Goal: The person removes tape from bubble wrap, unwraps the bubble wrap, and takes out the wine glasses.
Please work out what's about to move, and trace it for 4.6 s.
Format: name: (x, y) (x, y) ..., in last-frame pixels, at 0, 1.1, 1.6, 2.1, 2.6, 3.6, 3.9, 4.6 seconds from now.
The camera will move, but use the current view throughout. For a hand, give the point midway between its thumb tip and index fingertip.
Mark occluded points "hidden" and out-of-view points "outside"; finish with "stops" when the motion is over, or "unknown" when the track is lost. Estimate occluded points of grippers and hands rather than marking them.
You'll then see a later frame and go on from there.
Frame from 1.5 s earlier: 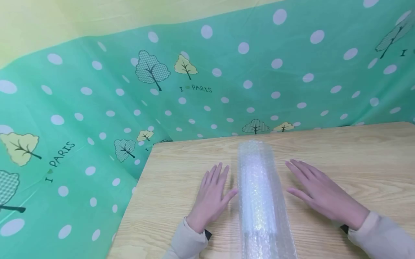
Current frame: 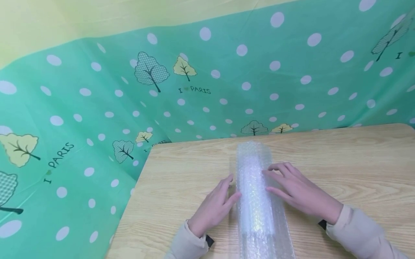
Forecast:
right hand: (264, 181) (262, 188) (262, 189) (262, 190) (264, 188) (267, 187) stops

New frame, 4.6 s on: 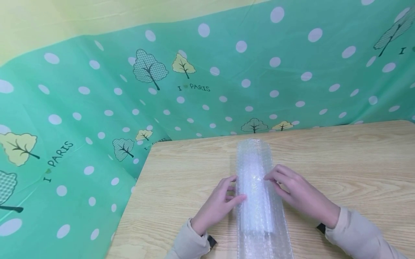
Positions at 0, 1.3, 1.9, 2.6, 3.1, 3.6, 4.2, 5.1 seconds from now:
left hand: (239, 186) (250, 184) unknown
right hand: (268, 184) (263, 187) (259, 187) (262, 187) (264, 188) (268, 186) (267, 188) (266, 192)

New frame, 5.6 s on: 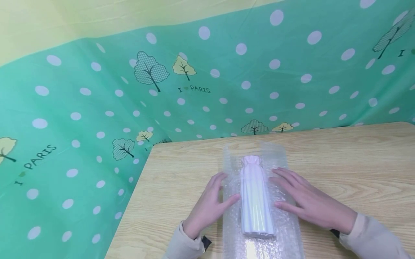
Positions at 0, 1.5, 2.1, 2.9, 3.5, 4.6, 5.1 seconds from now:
left hand: (231, 184) (224, 188) (221, 188) (218, 190) (216, 190) (212, 189) (209, 188)
right hand: (272, 191) (285, 188) (289, 188) (294, 189) (298, 189) (304, 188) (307, 188)

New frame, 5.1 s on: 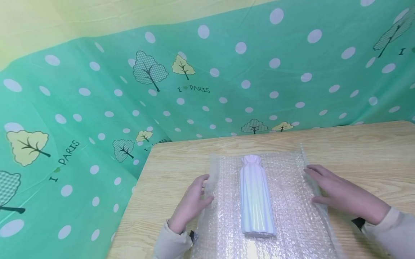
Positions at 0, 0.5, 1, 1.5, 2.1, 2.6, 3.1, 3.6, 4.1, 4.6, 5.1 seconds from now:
left hand: (209, 188) (205, 185) (203, 183) (201, 182) (205, 181) (211, 177) (218, 176) (224, 175) (231, 176) (238, 178) (242, 181)
right hand: (307, 186) (312, 185) (316, 184) (317, 180) (307, 176) (295, 174) (286, 175) (277, 174) (269, 177) (265, 176) (260, 180)

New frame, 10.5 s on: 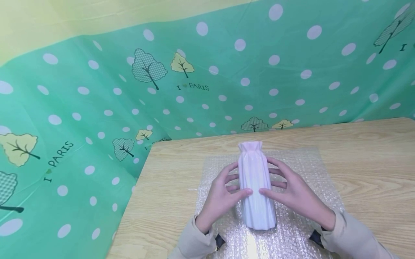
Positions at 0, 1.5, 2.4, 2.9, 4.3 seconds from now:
white ribbed vase: (255, 186) (255, 179) (255, 175) (255, 174) (257, 177)
right hand: (261, 175) (263, 175) (264, 176) (264, 176) (268, 183)

